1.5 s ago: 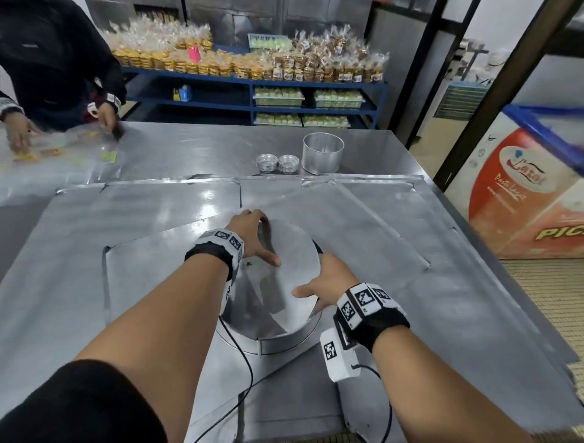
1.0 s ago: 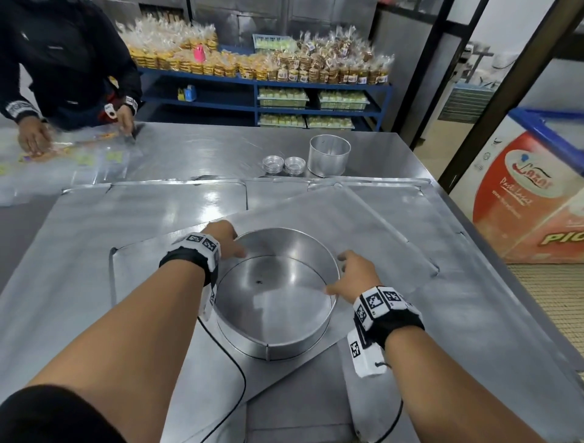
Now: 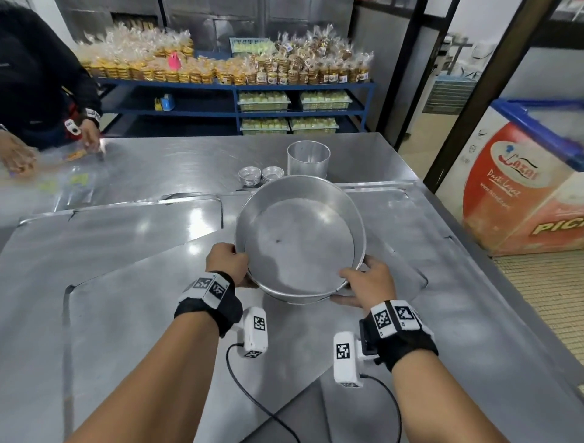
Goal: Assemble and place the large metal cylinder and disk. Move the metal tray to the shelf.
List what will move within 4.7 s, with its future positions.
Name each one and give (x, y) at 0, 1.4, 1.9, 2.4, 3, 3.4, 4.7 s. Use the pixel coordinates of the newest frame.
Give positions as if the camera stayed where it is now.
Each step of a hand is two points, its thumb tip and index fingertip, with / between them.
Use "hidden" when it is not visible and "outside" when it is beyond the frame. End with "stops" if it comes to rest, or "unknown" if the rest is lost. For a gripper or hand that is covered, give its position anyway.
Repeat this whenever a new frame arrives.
large metal cylinder ring: (300, 239) (372, 143) (363, 155) stops
round metal disk: (300, 245) (373, 147) (366, 157) (365, 155) hidden hidden hidden
flat metal baking tray: (251, 292) (251, 292) (251, 292) (251, 292) (251, 292) (251, 292) (268, 283)
left hand: (242, 262)/(246, 265) (351, 162)/(349, 159) (349, 155)/(342, 158) (352, 171)/(345, 169) (316, 219)/(308, 218) (238, 339)/(232, 328) (89, 422)/(83, 406)
right hand: (341, 275)/(341, 260) (390, 166)/(392, 158) (385, 155)/(388, 156) (371, 167)/(374, 170) (352, 226)/(354, 222) (294, 341)/(303, 330) unknown

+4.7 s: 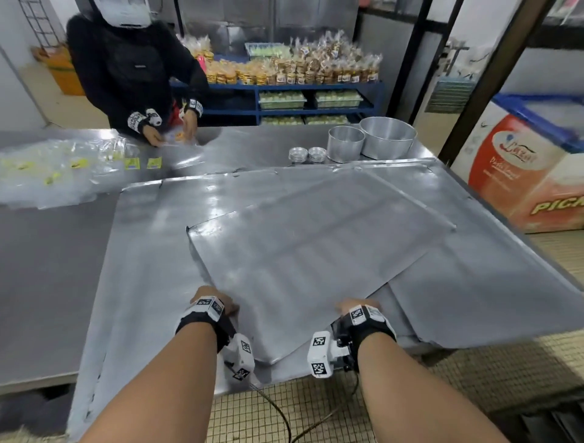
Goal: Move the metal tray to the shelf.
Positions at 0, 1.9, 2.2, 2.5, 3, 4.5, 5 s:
flat metal baking tray: (315, 245) (363, 282) (368, 282) (369, 284) (380, 285) (388, 247) (380, 245)
left hand: (235, 305)/(223, 300) (296, 330)/(266, 313) (309, 333)/(269, 329) (308, 332)/(271, 329) (351, 356)/(309, 357) unknown

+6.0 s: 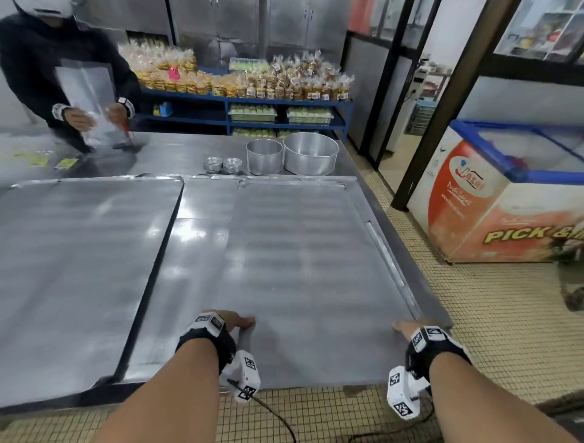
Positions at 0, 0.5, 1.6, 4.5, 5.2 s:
flat metal baking tray: (308, 265) (279, 268) (279, 264) outside outside
left hand: (253, 315)/(229, 322) (220, 325)/(189, 333) (217, 281)/(198, 292) outside outside
right hand: (389, 336)/(411, 337) (369, 344)/(373, 348) (337, 294)/(365, 302) unknown

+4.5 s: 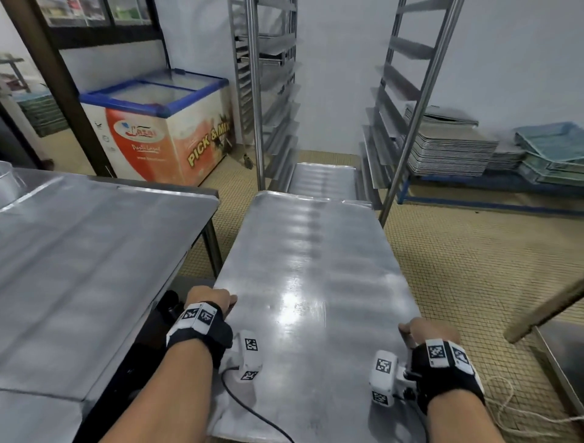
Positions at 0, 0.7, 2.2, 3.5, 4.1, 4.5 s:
flat metal baking tray: (312, 292) (329, 241) (325, 176) (323, 167) (326, 154) (327, 147)
left hand: (233, 297)/(220, 302) (261, 257)/(246, 264) (278, 203)/(266, 210) (289, 240)/(297, 212) (295, 219)/(299, 194) (296, 208)/(301, 185)
right hand: (402, 332)/(411, 339) (397, 280)/(404, 285) (367, 216)/(371, 216) (354, 246)/(346, 220) (344, 223)/(344, 200) (343, 212)/(344, 191)

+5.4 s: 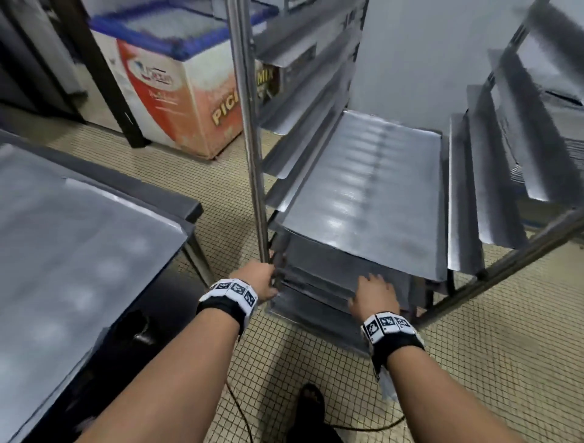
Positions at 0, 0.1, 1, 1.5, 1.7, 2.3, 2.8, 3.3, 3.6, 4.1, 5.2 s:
left hand: (278, 289)/(274, 277) (246, 298)/(242, 283) outside outside outside unknown
right hand: (350, 296)/(361, 276) (322, 298)/(327, 286) (52, 353)/(59, 332) outside outside outside outside outside outside outside outside

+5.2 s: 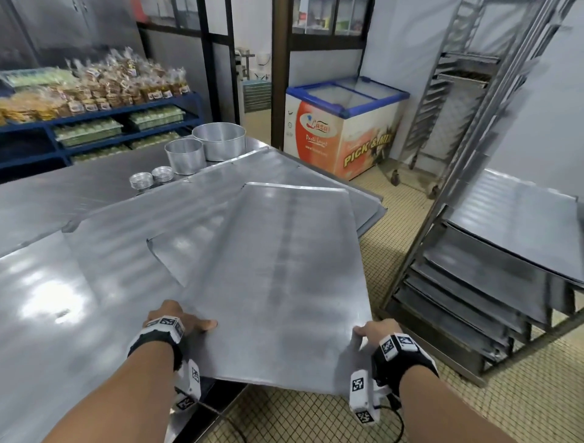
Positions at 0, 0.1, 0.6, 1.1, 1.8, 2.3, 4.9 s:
flat metal baking tray: (285, 272) (286, 270) (268, 267) (271, 270) (282, 268) (259, 239) (278, 232)
right hand: (360, 333)/(361, 328) (355, 329)/(367, 333) (330, 340)/(344, 346) (334, 313)/(348, 318) (332, 302)/(340, 312) (291, 287)/(303, 296) (314, 264)/(316, 271)

